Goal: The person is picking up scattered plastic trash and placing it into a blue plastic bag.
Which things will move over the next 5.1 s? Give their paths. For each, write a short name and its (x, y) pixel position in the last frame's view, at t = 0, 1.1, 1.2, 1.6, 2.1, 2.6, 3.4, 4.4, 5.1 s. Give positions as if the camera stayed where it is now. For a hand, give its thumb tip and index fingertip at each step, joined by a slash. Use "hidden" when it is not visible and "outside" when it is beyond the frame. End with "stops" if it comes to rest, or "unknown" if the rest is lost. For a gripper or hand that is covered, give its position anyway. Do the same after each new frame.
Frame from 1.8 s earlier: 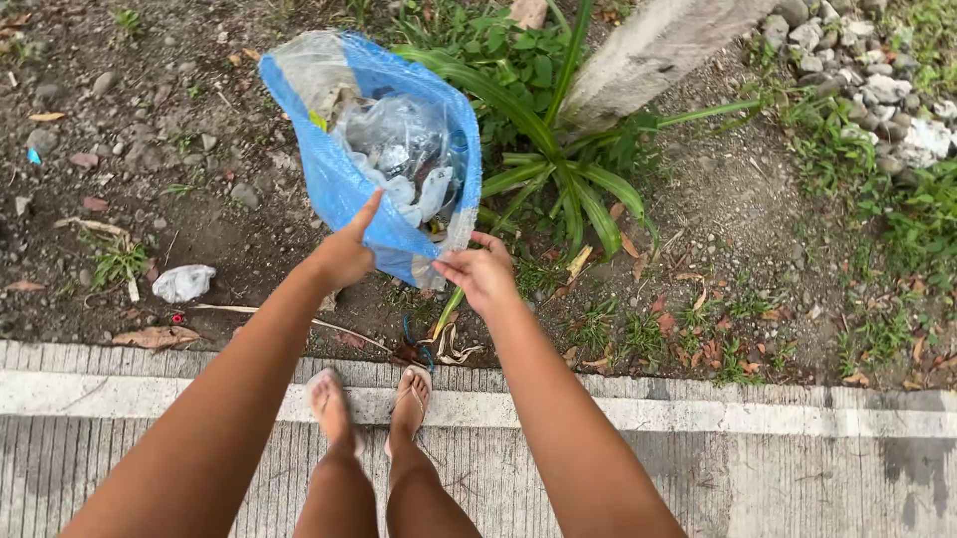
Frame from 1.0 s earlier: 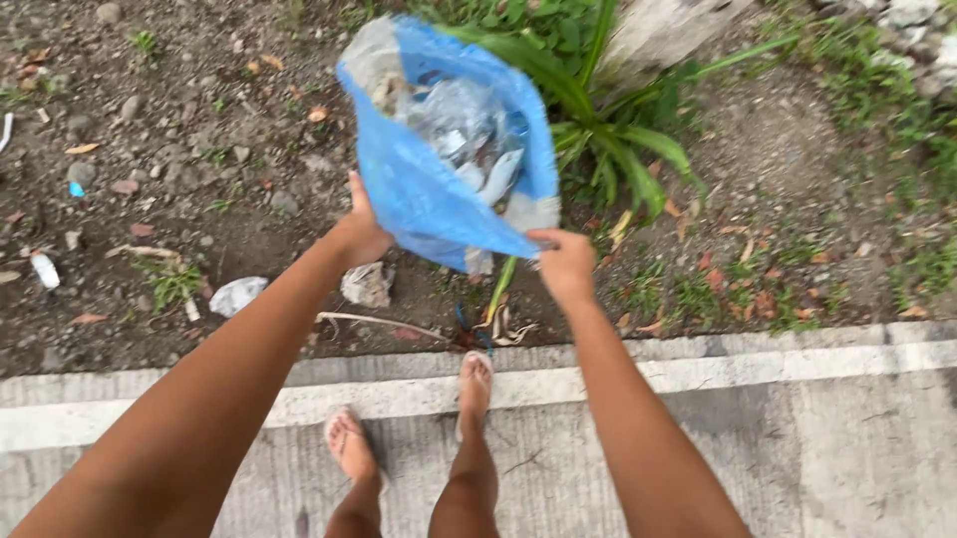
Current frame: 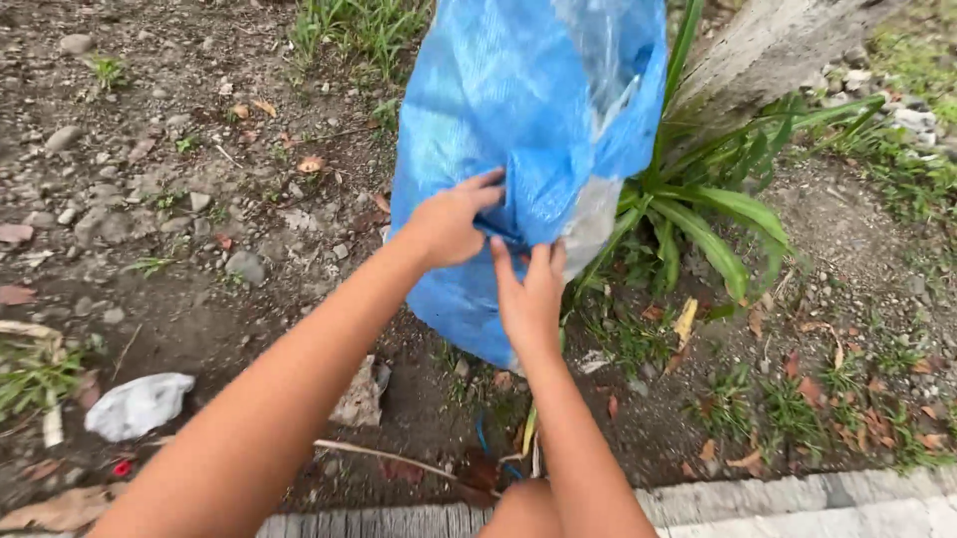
blue woven plastic sack: (516, 164) (506, 211) (506, 221) (493, 241) (495, 251) (494, 262) (526, 187) (512, 254) (506, 218)
dirty gray crumpled plastic: (360, 393) (360, 393) (360, 393) (360, 393) (386, 400) (397, 398) (386, 329) (625, 71) (563, 69)
left hand: (485, 235)/(509, 188) (464, 269)/(499, 212) (450, 284)/(480, 226) (358, 380)/(364, 362) (348, 410)/(342, 395) (356, 380)/(366, 350) (362, 246)/(400, 206) outside outside
right hand: (493, 240)/(525, 221) (492, 264)/(531, 236) (487, 264)/(538, 235) (470, 268)/(531, 237) (477, 275)/(532, 232) (528, 251)/(545, 231) (608, 260)/(587, 257) (598, 280)/(660, 248) (534, 278)/(650, 226)

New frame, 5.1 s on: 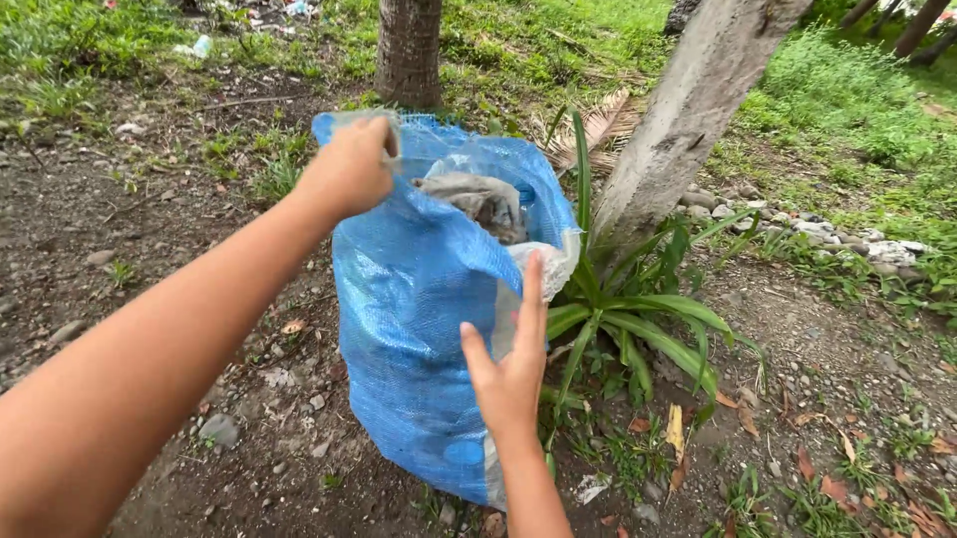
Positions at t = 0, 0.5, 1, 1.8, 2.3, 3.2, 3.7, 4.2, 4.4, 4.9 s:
blue woven plastic sack: (444, 299) (446, 298) (458, 284) (433, 298) (471, 268) (457, 300) (468, 280) (512, 213) (510, 210) (491, 161)
white crumpled plastic: outside outside outside outside (221, 435) (500, 183) (525, 231) stops
left hand: (378, 165)/(385, 151) (339, 230)/(346, 193) (243, 370)/(256, 319) outside (208, 483)/(197, 431) (476, 186)/(475, 160) (503, 239)/(517, 248) (420, 209)/(460, 210) (403, 216)/(408, 227) (353, 214)/(375, 222)
right hand: (467, 325)/(540, 256) (417, 340)/(481, 266) (395, 358)/(426, 277) (399, 358)/(416, 277) (413, 349)/(432, 278) (489, 340)/(529, 274) (511, 332)/(535, 279) (591, 289)/(593, 258) (588, 300)/(586, 269) (625, 214)/(599, 272)

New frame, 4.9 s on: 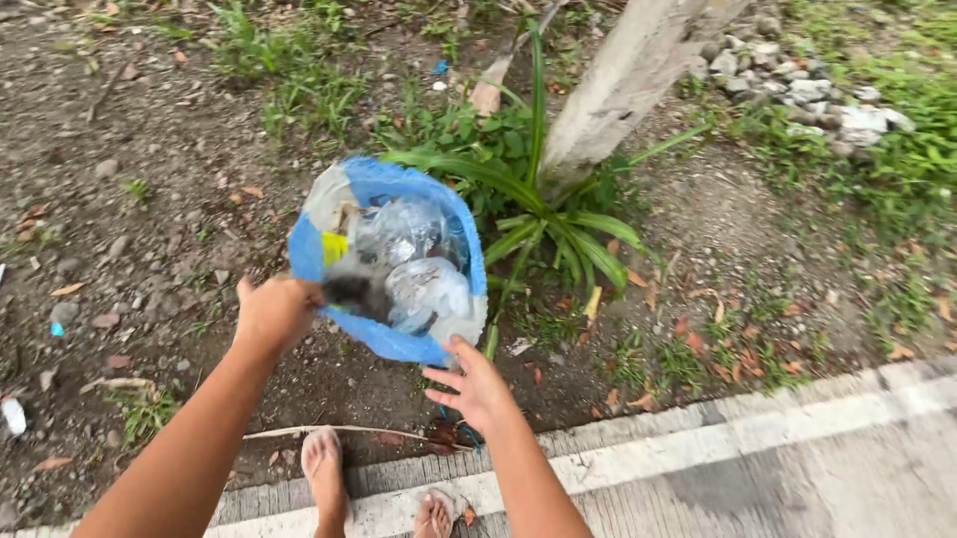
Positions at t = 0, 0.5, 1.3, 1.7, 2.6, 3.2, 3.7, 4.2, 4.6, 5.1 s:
blue woven plastic sack: (392, 262) (376, 236) (390, 271) (377, 277) (300, 306) (107, 408) outside outside outside outside
left hand: (302, 313)/(317, 311) (295, 305)/(312, 295) (275, 352)/(296, 318) (231, 395)/(233, 366) outside outside outside outside outside outside
right hand: (454, 345)/(455, 339) (464, 316)/(453, 320) (454, 329)/(479, 329) (440, 319)/(446, 348) (371, 259)/(370, 289) (207, 312)/(211, 344) outside outside outside (9, 350)/(3, 359)

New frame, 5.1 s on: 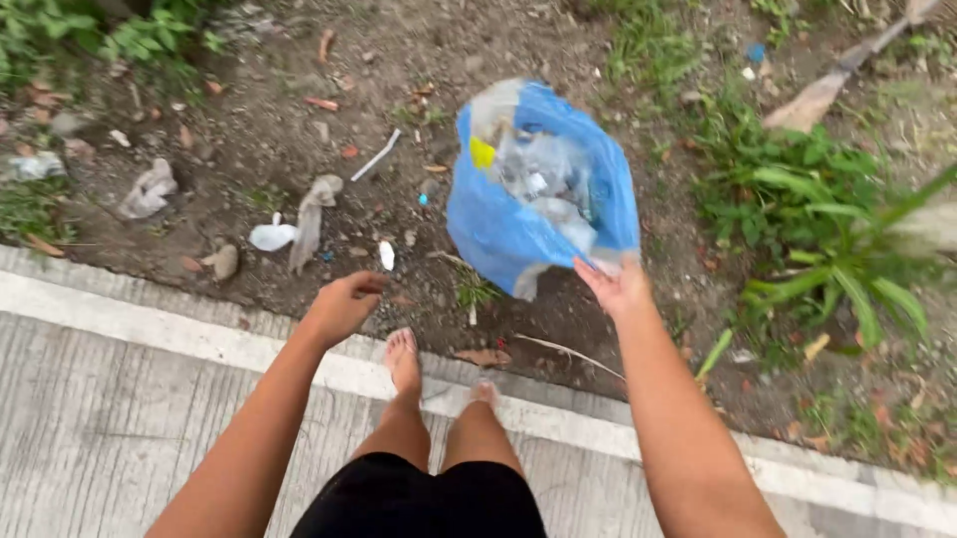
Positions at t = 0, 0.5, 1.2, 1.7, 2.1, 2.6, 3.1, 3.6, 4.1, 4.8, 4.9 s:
blue woven plastic sack: (541, 187) (534, 169) (536, 171) (521, 179) (522, 204) (533, 241) (530, 242) (529, 247) (523, 258) (497, 285) (493, 288)
left hand: (373, 302)/(381, 284) (473, 263)/(481, 220) (467, 239)/(503, 184) (485, 245)/(514, 208) (510, 239)/(523, 217) (528, 248)/(538, 230) (520, 254)/(534, 237) (506, 273)/(521, 256) (506, 275)/(525, 261) (490, 342)/(502, 343) (490, 352)/(503, 348)
right hand: (628, 256)/(600, 253) (601, 245)/(587, 245) (564, 263)/(577, 259) (525, 273)/(549, 237) (526, 263)/(554, 241) (531, 289)/(560, 278) (534, 283)/(556, 273) (558, 285)/(574, 276) (533, 283)/(549, 268) (525, 282)/(536, 268) (527, 282)/(533, 273)

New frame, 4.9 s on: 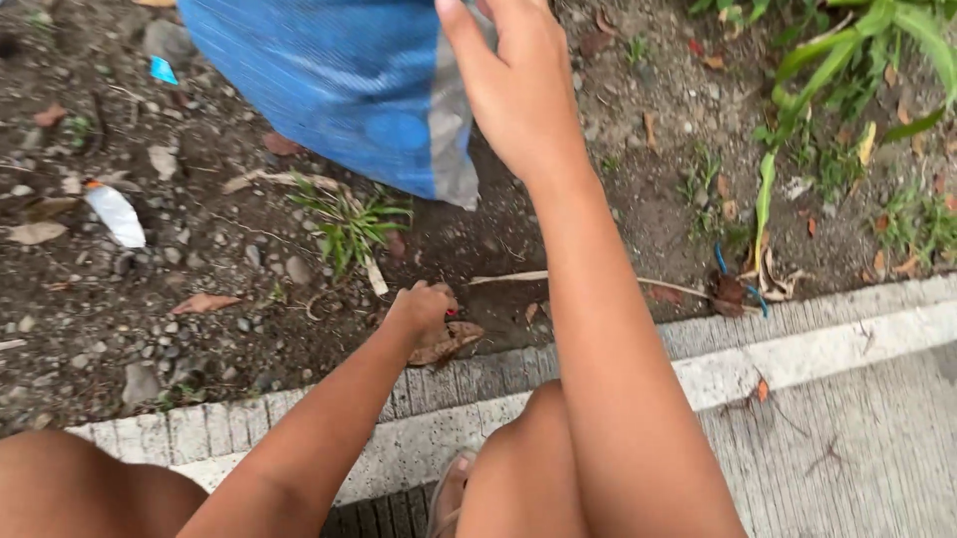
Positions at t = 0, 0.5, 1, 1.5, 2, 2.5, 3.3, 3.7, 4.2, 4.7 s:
blue woven plastic sack: (344, 82) (376, 94) (384, 85) outside outside outside outside outside outside outside
small red cap: (450, 312) (454, 304) (457, 295) (359, 111) hidden hidden hidden hidden hidden hidden
white wrapper with orange tip: (115, 214) (115, 214) (115, 214) (115, 214) (115, 214) (115, 214) (115, 214) (184, 189) (199, 193) (178, 177)
left hand: (432, 326)/(453, 311) (436, 318)/(459, 302) (435, 318)/(444, 305) (350, 157)/(364, 130) unknown
right hand: (447, 2)/outside (471, 24)/(477, 49) (485, 7)/(501, 3) outside outside outside outside outside outside outside

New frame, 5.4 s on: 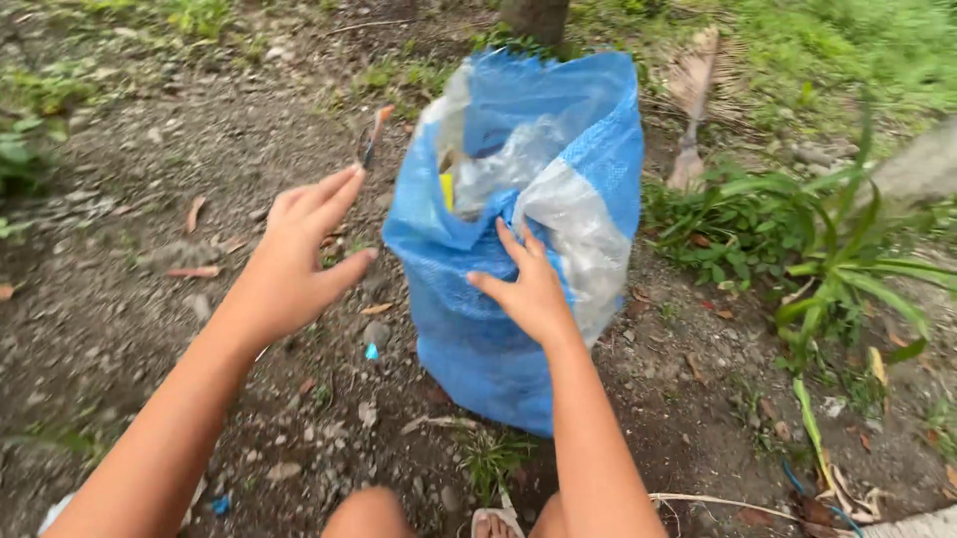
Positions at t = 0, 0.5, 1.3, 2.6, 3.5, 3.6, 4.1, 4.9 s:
blue woven plastic sack: (516, 239) (531, 249) (531, 228) (511, 230) (519, 223) (528, 217) (544, 220) (545, 235)
white wrapper with orange tip: (374, 138) (555, 136) hidden hidden hidden hidden hidden hidden
small turquoise candy wrapper: (371, 351) (371, 351) (371, 351) (358, 361) (372, 347) (368, 330) (430, 145) (560, 190)
left hand: (368, 260)/(361, 171) (536, 194)/(539, 145) (340, 291)/(346, 289) (369, 386)/(365, 370) (372, 376)/(373, 357) (371, 358)/(371, 334) (396, 215)/(410, 162) (537, 176)/(549, 170)
right hand: (468, 289)/(498, 224) (529, 258)/(557, 220) (457, 280)/(456, 236) (453, 276)/(446, 238) (454, 275)/(447, 232) (459, 276)/(454, 233) (485, 279)/(501, 224) (542, 256)/(559, 234)

